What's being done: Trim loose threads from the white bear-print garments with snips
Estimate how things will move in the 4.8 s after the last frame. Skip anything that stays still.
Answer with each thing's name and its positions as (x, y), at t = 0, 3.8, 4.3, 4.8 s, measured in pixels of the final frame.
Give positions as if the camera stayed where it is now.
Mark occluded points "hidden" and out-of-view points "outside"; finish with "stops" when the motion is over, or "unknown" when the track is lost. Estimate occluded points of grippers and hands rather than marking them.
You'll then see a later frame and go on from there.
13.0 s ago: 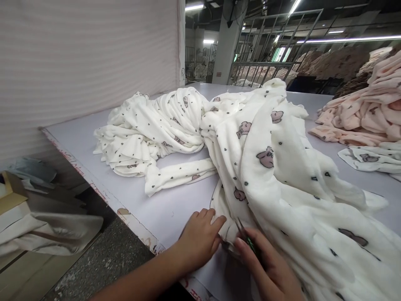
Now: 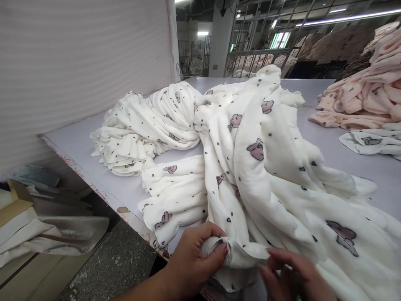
white bear-print garment: (227, 222) (180, 207) stops

